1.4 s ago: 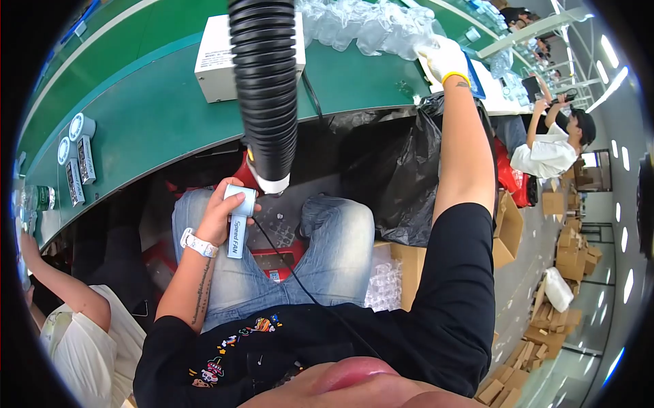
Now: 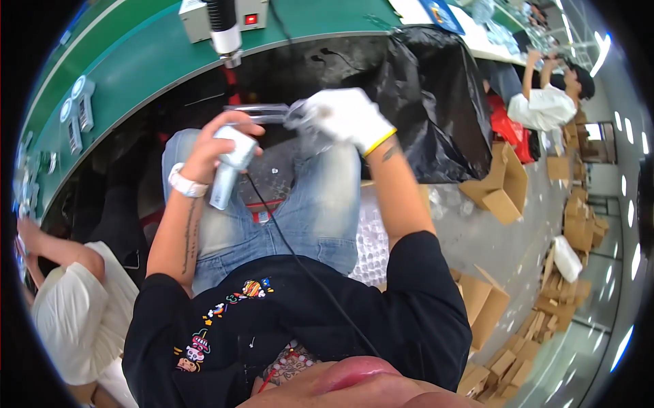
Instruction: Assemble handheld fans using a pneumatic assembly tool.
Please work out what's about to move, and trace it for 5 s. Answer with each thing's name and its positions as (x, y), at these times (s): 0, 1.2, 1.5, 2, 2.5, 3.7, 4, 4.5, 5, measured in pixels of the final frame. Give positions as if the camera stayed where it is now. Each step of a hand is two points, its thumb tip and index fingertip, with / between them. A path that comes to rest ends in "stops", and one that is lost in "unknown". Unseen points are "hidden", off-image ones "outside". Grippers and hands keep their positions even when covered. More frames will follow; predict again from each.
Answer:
light blue handheld fan: (231, 163) (216, 91) (232, 80) (211, 98) (217, 120) (293, 205) (285, 195) (238, 155) (227, 160)
clear plastic handle cover: (261, 113) (270, 123) (271, 122) (223, 116) (234, 142) hidden hidden (255, 144) (246, 145)
left hand: (231, 146)/(251, 118) (184, 68)/(194, 63) (206, 54)/(211, 53) (193, 83)/(187, 78) (188, 108)/(179, 86) (291, 218)/(292, 198) (285, 206)/(286, 189) (223, 160)/(220, 138) (195, 165)/(196, 130)
right hand: (316, 115)/(307, 104) (271, 147)/(278, 118) (275, 141)/(275, 115) (289, 98)/(268, 86) (284, 117)/(232, 132) (284, 212)/(282, 202) (281, 197)/(282, 188) (304, 147)/(295, 147) (299, 147)/(301, 153)

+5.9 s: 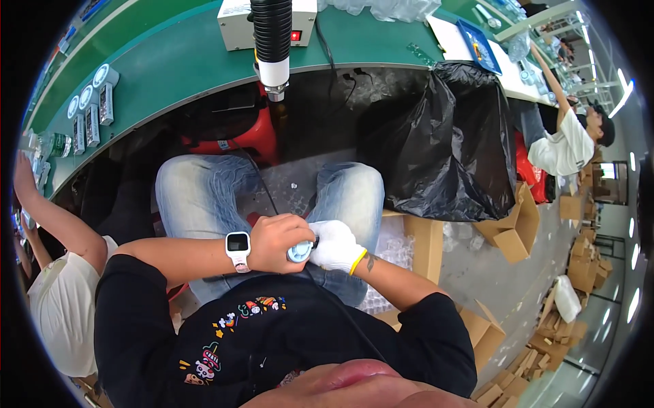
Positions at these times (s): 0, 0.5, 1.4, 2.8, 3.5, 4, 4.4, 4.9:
light blue handheld fan: (304, 249) (290, 176) (238, 170) hidden hidden hidden hidden hidden
light blue handheld fan: (105, 94) (105, 94) (105, 94) (105, 94) (105, 94) (187, 91) (280, 123) (249, 162)
clear plastic handle cover: (315, 242) (311, 165) (254, 151) hidden hidden hidden hidden hidden
clear plastic handle cover: hidden hidden hidden (291, 127) (276, 102) (294, 154) (303, 167) (267, 176)
left hand: (304, 254)/(308, 238) (266, 167)/(270, 148) (197, 178)/(204, 148) (273, 120)/(277, 96) (146, 94)/(130, 88) (199, 86)/(207, 73) (295, 128)/(295, 112) (229, 138)/(236, 113)
right hand: (303, 248)/(303, 236) (315, 201)/(319, 158) (327, 191)/(332, 168) (287, 150)/(292, 116) (267, 135)/(264, 102) (291, 177)/(296, 144) (295, 185)/(300, 154) (282, 172)/(275, 137)

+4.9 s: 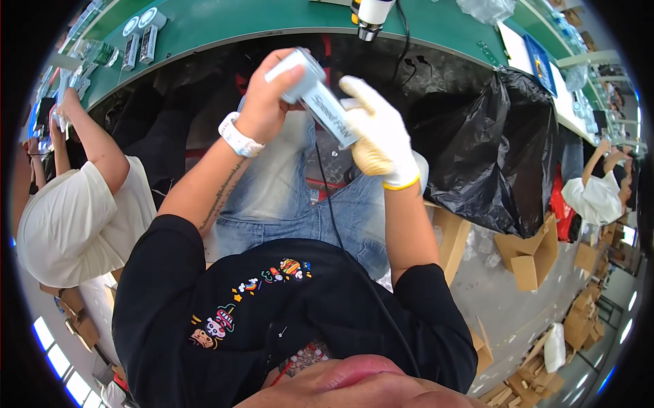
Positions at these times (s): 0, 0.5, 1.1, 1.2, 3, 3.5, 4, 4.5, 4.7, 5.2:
light blue handheld fan: (315, 97) (317, 112) (330, 200) (333, 193) hidden hidden hidden hidden hidden hidden
light blue handheld fan: (149, 36) (149, 36) (149, 36) (149, 36) (149, 36) (149, 36) (149, 36) (149, 36) (149, 36) (185, 8)
clear plastic handle cover: (325, 119) (343, 110) (350, 202) (353, 197) hidden hidden hidden hidden hidden hidden
clear plastic handle cover: hidden hidden hidden hidden hidden (337, 70) (342, 80) stops
small clear plastic bag: hidden hidden hidden hidden (486, 15) (338, 73) (398, 106) hidden hidden hidden
left hand: (300, 70)/(307, 55) (268, 64)/(304, 46) (325, 207)/(333, 184) (332, 206)/(337, 182) outside (328, 55)/(344, 48) (330, 61)/(351, 62) (329, 94)/(318, 74) (229, 35)/(212, 27) (189, 11)/(171, 5)
right hand: (342, 119)/(341, 86) (353, 140)/(362, 88) (337, 211)/(331, 188) (342, 204)/(343, 189) (480, 19)/(484, 18) (327, 88)/(348, 60) (391, 132)/(399, 101) (338, 101)/(346, 73) (335, 105)/(345, 72) (327, 116)/(347, 77)

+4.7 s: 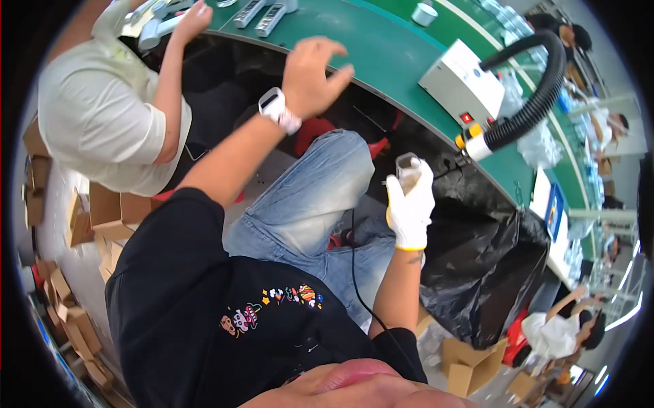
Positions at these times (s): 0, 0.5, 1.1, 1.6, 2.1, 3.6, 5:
light blue handheld fan: (273, 16) (323, 18) (391, 153) (362, 176) (393, 209) outside hidden
clear plastic handle cover: (408, 170) (411, 168) (385, 193) (368, 201) (415, 214) outside hidden
small clear plastic bag: hidden hidden hidden hidden hidden (530, 120) (429, 196)
left hand: (351, 73)/(342, 55) (328, 22)/(315, 2) (390, 154)/(391, 131) (363, 174)/(378, 136) (384, 198)/(399, 172) outside (410, 165)/(421, 152)
right hand: (392, 180)/(414, 159) (385, 187)/(414, 163) (375, 211)/(403, 186) (376, 210)/(387, 185) (393, 236)/(446, 200) (530, 125)/(535, 123) (422, 212)/(445, 187)

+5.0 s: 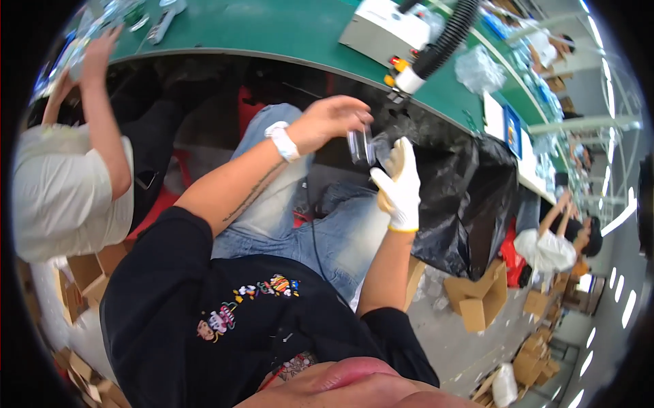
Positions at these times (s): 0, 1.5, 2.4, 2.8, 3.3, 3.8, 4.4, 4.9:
light blue handheld fan: (167, 18) (354, 110) (338, 150) (337, 206) (334, 177) hidden hidden hidden
clear plastic handle cover: (360, 145) (355, 160) (358, 155) (354, 217) (350, 189) hidden hidden hidden
clear plastic handle cover: hidden hidden hidden hidden hidden hidden (383, 115) (348, 149)
small clear plastic bag: hidden hidden hidden hidden hidden hidden (376, 115) (342, 156)
left hand: (360, 126)/(368, 112) (360, 126)/(358, 106) (328, 132)/(333, 109) (328, 221)/(348, 185) (322, 189)/(334, 158) outside (329, 70)/(345, 71) (353, 144)/(354, 124)
right hand: (383, 168)/(399, 140) (343, 169)/(363, 142) (345, 184)/(378, 137) (347, 229)/(350, 189) (347, 197)/(350, 175) (467, 70)/(472, 59) (395, 112)/(418, 94) (342, 161)/(352, 139)

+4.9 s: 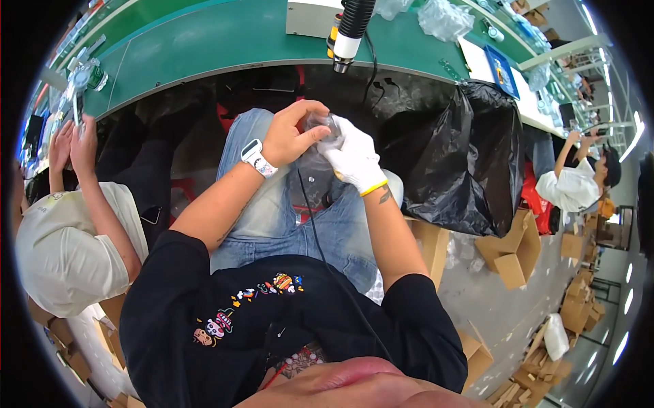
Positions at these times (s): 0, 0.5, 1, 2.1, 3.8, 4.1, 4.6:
light blue handheld fan: hidden (190, 33) (189, 33) (322, 98) (333, 212) (313, 162) outside
clear plastic handle cover: (323, 132) (342, 141) (335, 91) (316, 119) (350, 208) (334, 173) hidden
small clear plastic bag: (320, 141) (333, 162) (314, 123) hidden hidden hidden hidden
left hand: (325, 126)/(322, 106) (336, 129)/(345, 119) (192, 39)/(176, 34) (330, 124)/(320, 88) (332, 234)/(335, 216) (308, 181)/(307, 147) outside
right hand: (321, 145)/(326, 120) (349, 147)/(340, 123) (315, 109)/(326, 86) (309, 134)/(316, 108) (341, 218)/(340, 198) (330, 184)/(326, 162) (422, 1)/outside

